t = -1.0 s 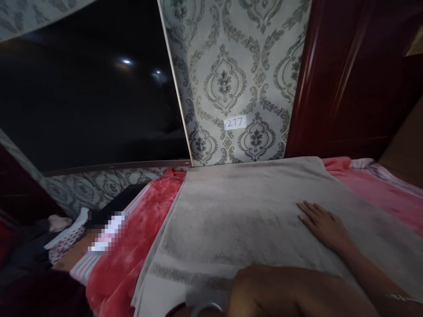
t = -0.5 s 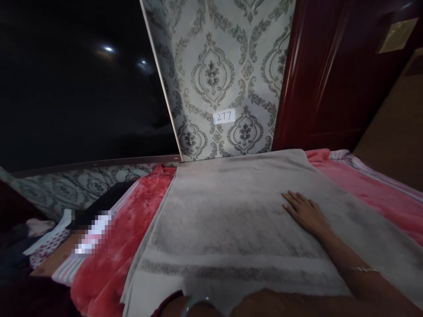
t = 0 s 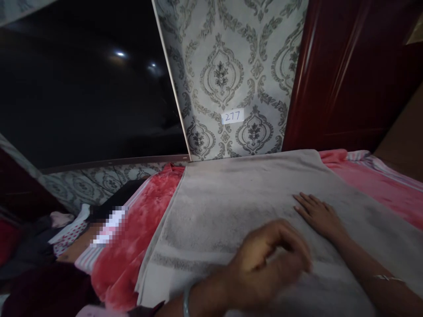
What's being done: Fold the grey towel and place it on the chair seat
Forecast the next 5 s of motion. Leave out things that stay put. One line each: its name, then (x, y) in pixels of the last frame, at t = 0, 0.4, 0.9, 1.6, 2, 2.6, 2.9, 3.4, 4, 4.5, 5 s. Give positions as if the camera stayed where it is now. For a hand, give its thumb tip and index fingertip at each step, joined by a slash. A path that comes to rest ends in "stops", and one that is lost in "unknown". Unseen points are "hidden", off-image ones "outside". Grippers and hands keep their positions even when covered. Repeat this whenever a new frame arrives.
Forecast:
grey towel: (254, 218) (254, 218) (254, 218) (254, 218) (257, 218) (241, 208) (243, 205) (253, 209) (256, 209) (264, 208) (262, 208)
left hand: (313, 261)/(309, 272) (207, 203)/(206, 201) outside/(248, 313) (207, 237)/(213, 235) (178, 198)/(180, 196) (178, 191)/(175, 188) (179, 190)/(178, 190) (181, 185)/(182, 186) (185, 187)/(182, 186) (183, 187)/(179, 186) (182, 187)/(177, 185)
right hand: (296, 207)/(293, 197) (296, 207)/(294, 197) (296, 207)/(294, 197) (296, 208)/(294, 197) (295, 207)/(293, 197) (331, 195)/(326, 188) (364, 192)/(367, 187) (353, 185)/(354, 190) (354, 184)/(359, 180) (358, 188)/(355, 183) (362, 188)/(356, 184)

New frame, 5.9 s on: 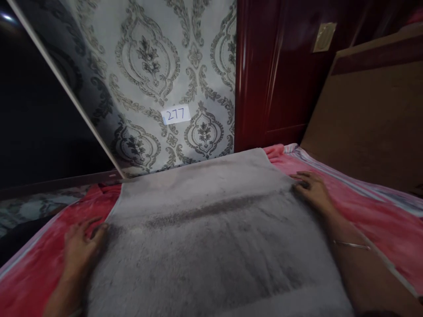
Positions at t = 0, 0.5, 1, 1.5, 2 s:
grey towel: (209, 225) (208, 223) (207, 231) (216, 266) (217, 288)
left hand: (107, 224)/(104, 220) (140, 225)/(140, 225) (134, 225)/(137, 230) (91, 270)/(103, 266) outside
right hand: (295, 183)/(289, 177) (267, 193)/(263, 191) (268, 192)/(266, 194) (318, 215)/(310, 212) (351, 281)/(332, 263)

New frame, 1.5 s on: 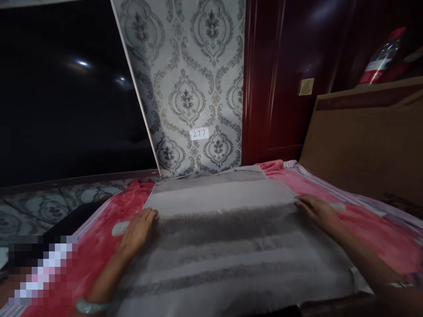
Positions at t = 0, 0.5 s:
grey towel: (226, 227) (226, 242)
left hand: (154, 219)/(157, 220) (147, 265)/(156, 260)
right hand: (296, 202)/(293, 203) (316, 244)/(309, 240)

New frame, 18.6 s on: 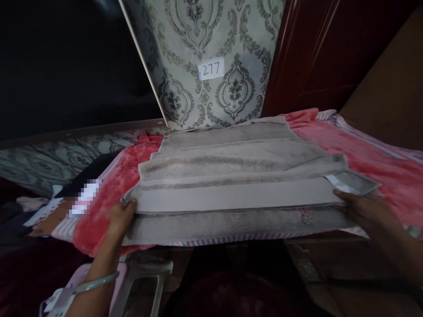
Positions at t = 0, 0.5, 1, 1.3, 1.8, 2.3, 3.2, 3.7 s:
grey towel: (237, 176) (234, 177) (231, 177) (231, 177) (231, 177) (231, 177) (230, 172) (229, 171)
left hand: (135, 199)/(133, 205) (132, 203)/(129, 208) (199, 194)/(206, 193) (221, 196)/(225, 193) (220, 198)/(228, 193) (221, 199)/(229, 192) (223, 199)/(228, 193) (220, 199)/(231, 188)

